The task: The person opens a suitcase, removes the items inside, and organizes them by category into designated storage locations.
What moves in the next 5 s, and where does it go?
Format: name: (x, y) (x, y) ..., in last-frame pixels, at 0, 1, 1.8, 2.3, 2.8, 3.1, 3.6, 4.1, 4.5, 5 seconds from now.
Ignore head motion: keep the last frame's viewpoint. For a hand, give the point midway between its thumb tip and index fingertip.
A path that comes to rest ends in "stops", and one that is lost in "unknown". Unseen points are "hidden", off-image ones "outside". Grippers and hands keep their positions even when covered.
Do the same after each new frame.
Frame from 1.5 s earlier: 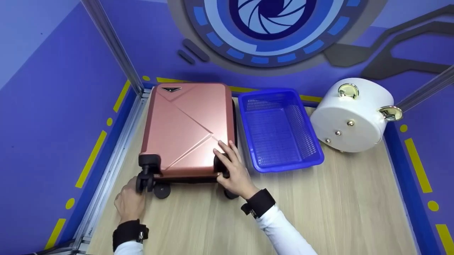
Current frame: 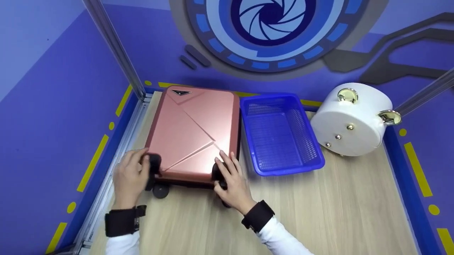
pink hard-shell suitcase: (194, 136) (195, 136) (192, 134) (188, 133) (186, 131) (183, 130) (176, 128) (159, 127) (149, 126) (142, 127)
left hand: (152, 155) (206, 177) (198, 176) (186, 172) (179, 169) (171, 166) (150, 161) (135, 166) (114, 160) (102, 158)
right hand: (219, 172) (224, 188) (225, 184) (224, 178) (233, 182) (230, 188) stops

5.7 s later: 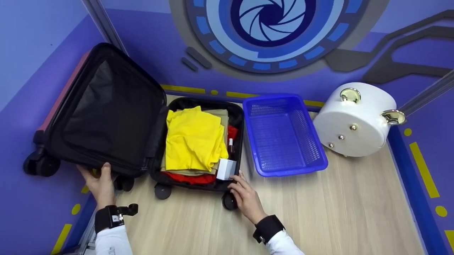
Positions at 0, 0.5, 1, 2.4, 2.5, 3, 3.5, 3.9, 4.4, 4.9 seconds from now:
blue plastic basket: (284, 135) (284, 135) (284, 135) (279, 148) (279, 150) stops
left hand: (95, 165) (118, 177) (164, 166) (236, 192) (236, 192) (236, 193) (207, 159) (178, 139) (179, 141) (181, 138)
right hand: (232, 192) (233, 191) (235, 191) (275, 197) (274, 199) (275, 203) (268, 161) (236, 144) (220, 146) (214, 144)

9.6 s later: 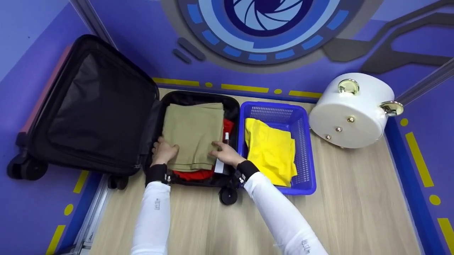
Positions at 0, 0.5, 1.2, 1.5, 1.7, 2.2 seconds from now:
khaki folded garment: (193, 136) (194, 136) (195, 131) (204, 123) (215, 118) (261, 120)
left hand: (172, 144) (175, 138) (176, 126) (182, 120) (193, 116) (239, 120)
right hand: (214, 150) (215, 149) (220, 139) (232, 132) (246, 129) (290, 137)

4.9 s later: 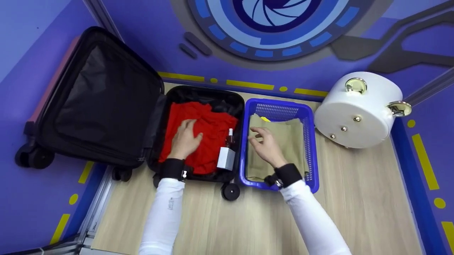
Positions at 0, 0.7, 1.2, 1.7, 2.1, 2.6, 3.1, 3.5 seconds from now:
red shirt: (199, 137) (199, 137) (201, 136) (201, 135) (200, 133) (200, 129) (199, 126) (221, 117)
left hand: (203, 129) (181, 139) (186, 143) (188, 134) (188, 129) (185, 123) (189, 119) (203, 109)
right hand: (252, 136) (220, 145) (219, 143) (218, 146) (218, 147) (220, 141) (220, 130) (245, 109)

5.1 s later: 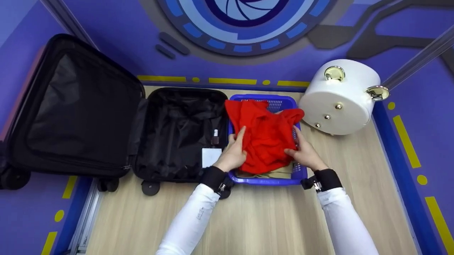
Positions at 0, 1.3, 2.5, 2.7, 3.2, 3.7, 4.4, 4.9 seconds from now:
blue plastic basket: (267, 140) (267, 140) (267, 140) (267, 140) (267, 140) (266, 139) (265, 131) (264, 121)
red shirt: (265, 137) (263, 139) (261, 136) (259, 139) (253, 131) stops
left hand: (246, 141) (243, 131) (251, 172) (255, 178) (247, 181) (224, 181) stops
right hand: (292, 140) (291, 127) (279, 174) (274, 181) (268, 182) (256, 184) (255, 174) (255, 162)

